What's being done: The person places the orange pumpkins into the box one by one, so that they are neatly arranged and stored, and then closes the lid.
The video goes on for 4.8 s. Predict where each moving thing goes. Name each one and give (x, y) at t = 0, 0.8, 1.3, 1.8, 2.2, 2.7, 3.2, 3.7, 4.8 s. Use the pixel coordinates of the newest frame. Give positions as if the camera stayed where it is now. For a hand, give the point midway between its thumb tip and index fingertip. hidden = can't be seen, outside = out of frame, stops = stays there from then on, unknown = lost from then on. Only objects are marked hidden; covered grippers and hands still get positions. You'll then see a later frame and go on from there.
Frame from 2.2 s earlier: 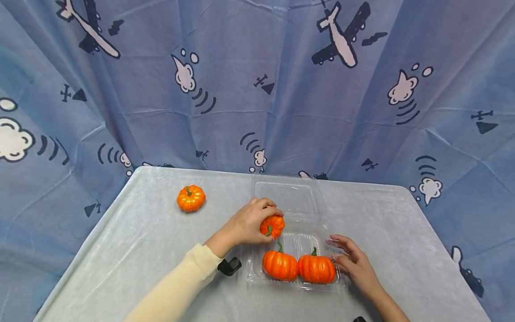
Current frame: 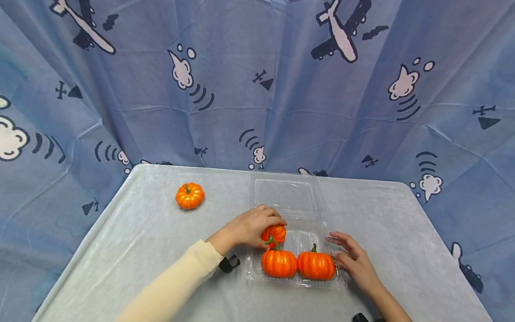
left hand: (286, 236) (281, 231) (283, 232) (282, 233) (283, 233) (278, 226) (254, 211) (229, 200) (193, 187)

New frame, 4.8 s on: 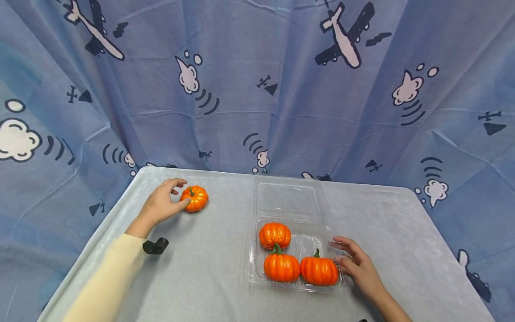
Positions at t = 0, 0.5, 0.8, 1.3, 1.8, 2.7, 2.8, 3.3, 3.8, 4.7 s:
small orange pumpkin: (194, 199) (194, 199) (193, 199) (194, 199) (194, 200) (207, 199) (210, 200) (221, 199) (237, 198) (258, 203)
left hand: (198, 190) (198, 191) (200, 193) (203, 195) (203, 196) (219, 198) (222, 198) (232, 198) (248, 197) (268, 196)

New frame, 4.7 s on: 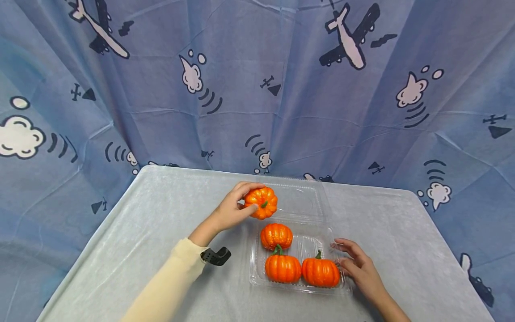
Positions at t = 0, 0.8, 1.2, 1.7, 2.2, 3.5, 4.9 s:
small orange pumpkin: (262, 203) (280, 205) (289, 208) (302, 216) (309, 224) (312, 233) (310, 236)
left hand: (270, 196) (289, 201) (298, 207) (312, 215) (320, 224) (321, 233) (321, 236)

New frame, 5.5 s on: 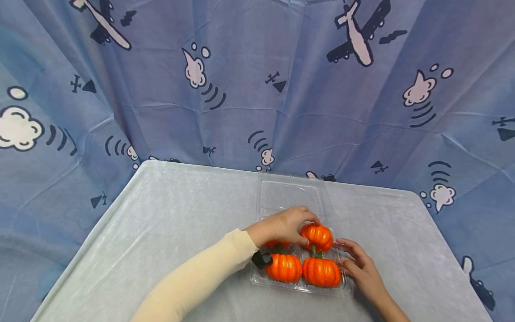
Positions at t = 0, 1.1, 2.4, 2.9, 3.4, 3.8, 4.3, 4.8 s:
clear plastic box lid: (292, 196) (292, 196) (292, 196) (293, 199) (295, 194) (298, 186) (299, 183) (302, 181)
left hand: (322, 234) (289, 205) (270, 196) (270, 197) (271, 194) (272, 190) (268, 185) (270, 184)

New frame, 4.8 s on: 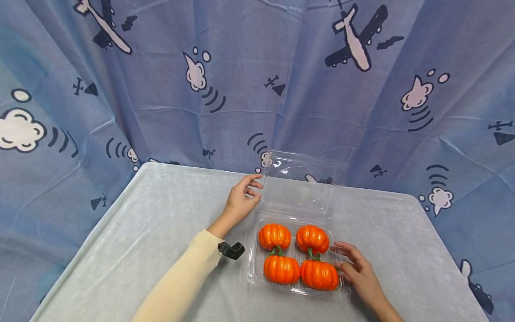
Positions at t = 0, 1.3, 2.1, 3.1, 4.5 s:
clear plastic box lid: (301, 183) (305, 207) (305, 235) (297, 252) (298, 253)
left hand: (269, 186) (265, 212) (261, 234) (261, 257) (263, 266)
right hand: (344, 251) (354, 260) (360, 264) (354, 276) (349, 278)

